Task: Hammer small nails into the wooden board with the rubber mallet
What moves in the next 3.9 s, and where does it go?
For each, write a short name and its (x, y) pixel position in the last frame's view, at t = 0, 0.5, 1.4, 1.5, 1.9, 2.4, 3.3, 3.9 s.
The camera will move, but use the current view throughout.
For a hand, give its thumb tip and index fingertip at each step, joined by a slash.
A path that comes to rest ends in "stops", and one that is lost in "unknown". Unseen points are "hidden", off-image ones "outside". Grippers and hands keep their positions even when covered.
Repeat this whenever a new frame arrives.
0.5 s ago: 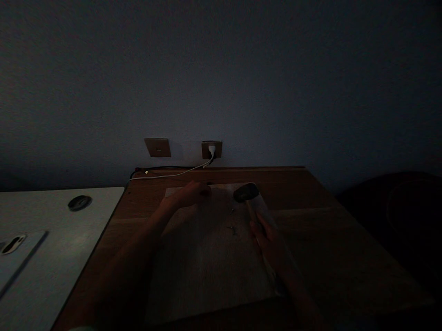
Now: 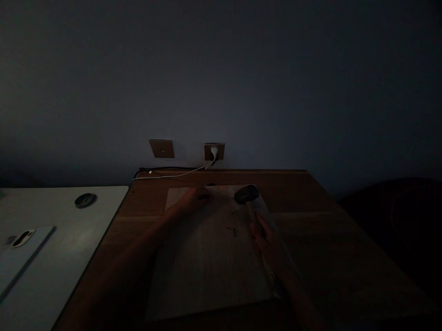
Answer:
rubber mallet with black head: (255, 222) (233, 213) (258, 222) (259, 226) (257, 229) (255, 227) (253, 227) (221, 215)
left hand: (208, 200)/(213, 199) (208, 200)/(214, 189) (230, 216)/(234, 218) (233, 218)/(234, 219) (232, 214)/(237, 213) (202, 194)/(207, 192) (201, 201)/(206, 199) (201, 202)/(205, 189)
right hand: (251, 223)/(251, 213) (228, 217)/(228, 203) (256, 226)/(257, 214) (257, 227)/(257, 215) (253, 230)/(251, 217) (253, 230)/(252, 217) (249, 230)/(249, 217) (215, 217)/(215, 202)

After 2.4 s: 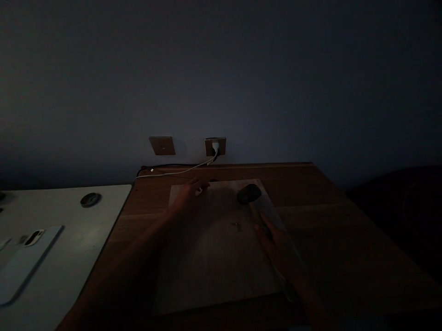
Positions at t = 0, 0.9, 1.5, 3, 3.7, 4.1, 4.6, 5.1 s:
rubber mallet with black head: (259, 222) (257, 222) (224, 210) hidden (257, 222) (217, 211) stops
left hand: (204, 190)/(209, 187) (203, 197)/(209, 194) (203, 198)/(207, 184) (196, 196)/(201, 193) (197, 197)/(200, 195) (196, 198)/(199, 183) stops
right hand: (257, 224)/(256, 211) (254, 225)/(253, 211) (218, 212)/(217, 197) unknown

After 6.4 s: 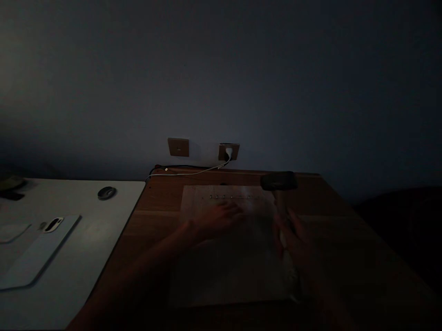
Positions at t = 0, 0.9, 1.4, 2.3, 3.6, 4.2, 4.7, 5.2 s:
rubber mallet with black head: (283, 219) (260, 237) (243, 228) (220, 213) (281, 244) stops
light wooden board: (233, 239) (233, 239) (233, 239) (233, 239) (242, 240) (301, 221) (310, 220) (256, 229)
small metal nail: hidden (203, 194) (203, 197) hidden (211, 197) hidden hidden hidden
left hand: (235, 222)/(241, 220) (200, 197)/(202, 195) (202, 199)/(203, 198) (200, 200)/(202, 186) (185, 261)/(200, 241) (265, 251)/(268, 230) (279, 252)/(285, 236) (204, 238)/(218, 231)
right hand: (273, 215)/(268, 217) (251, 237)/(247, 226) (237, 229)/(232, 218) (216, 218)/(215, 205) (273, 260)/(268, 242) (335, 236)/(328, 225) (370, 234)/(361, 237) (328, 266)/(321, 258)

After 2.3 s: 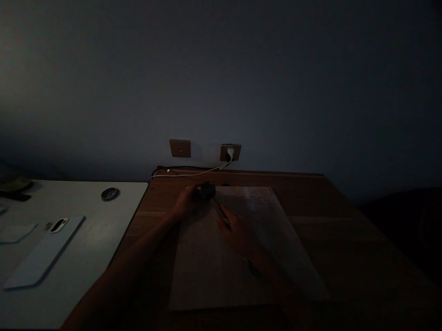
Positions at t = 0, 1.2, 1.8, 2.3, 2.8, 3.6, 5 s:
rubber mallet with black head: (222, 214) (279, 246) stops
light wooden board: (235, 240) (245, 241) (305, 222) (314, 221) (259, 230) (236, 240) (236, 240)
left hand: (202, 201)/(204, 187) (187, 262)/(202, 242) (268, 252)/(271, 231) (283, 253)/(288, 237) (206, 239)/(220, 232) (211, 206)/(216, 197) (207, 200)/(212, 198)
right hand: (218, 219)/(217, 206) (277, 262)/(271, 244) (341, 238)/(333, 227) (377, 236)/(368, 239) (334, 269)/(326, 261) (257, 201)/(250, 193) (252, 196)/(251, 194)

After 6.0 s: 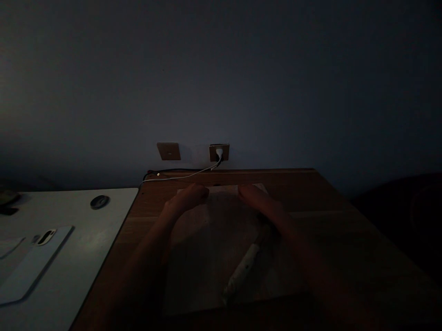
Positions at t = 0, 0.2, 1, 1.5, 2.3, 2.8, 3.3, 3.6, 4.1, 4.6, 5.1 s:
left hand: (200, 199)/(204, 202) (204, 198)/(205, 201) (208, 198)/(210, 201) (207, 199)/(211, 203) (210, 198)/(212, 200) (208, 196)/(213, 197) (210, 209)/(214, 211) (212, 211)/(219, 214) (216, 212)/(220, 203) (186, 280)/(201, 254) (190, 285)/(200, 253)
right hand: (241, 193)/(236, 192) (239, 194)/(234, 194) (237, 196)/(230, 197) (226, 217)/(224, 216) (226, 194)/(221, 192) (223, 196)/(215, 198) (224, 206)/(215, 206) (227, 210)/(218, 207) (249, 216)/(241, 207) (276, 237)/(277, 220) (264, 219)/(266, 206)

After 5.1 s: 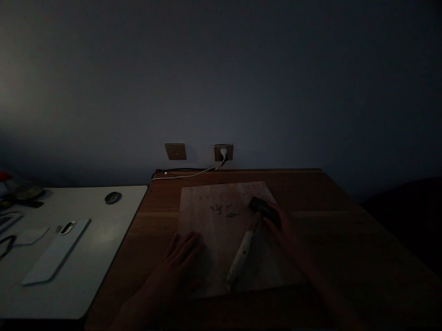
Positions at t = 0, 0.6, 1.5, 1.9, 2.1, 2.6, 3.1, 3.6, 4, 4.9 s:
rubber mallet with black head: (251, 234) (251, 234) (251, 234) (251, 234) (251, 234) (279, 233) (284, 234) (206, 228) (167, 221) (180, 216)
light wooden board: (231, 233) (213, 226) (195, 221) (242, 229) (246, 233) stops
left hand: (195, 276)/(205, 247) (167, 256)/(174, 241) (152, 240)/(152, 232) (195, 251)/(204, 241) (214, 237)/(221, 229) (230, 221)/(234, 220) (213, 207)/(221, 205) (213, 239)/(210, 226) (167, 228)/(171, 232) (182, 225)/(178, 229)
right hand: (267, 217)/(269, 205) (260, 234)/(260, 226) (244, 239)/(239, 228) (298, 242)/(290, 232) (297, 244)/(292, 232) (265, 235)/(262, 232) (272, 234)/(268, 229) (230, 215)/(229, 205) (217, 199)/(210, 195) (219, 190)/(211, 188)

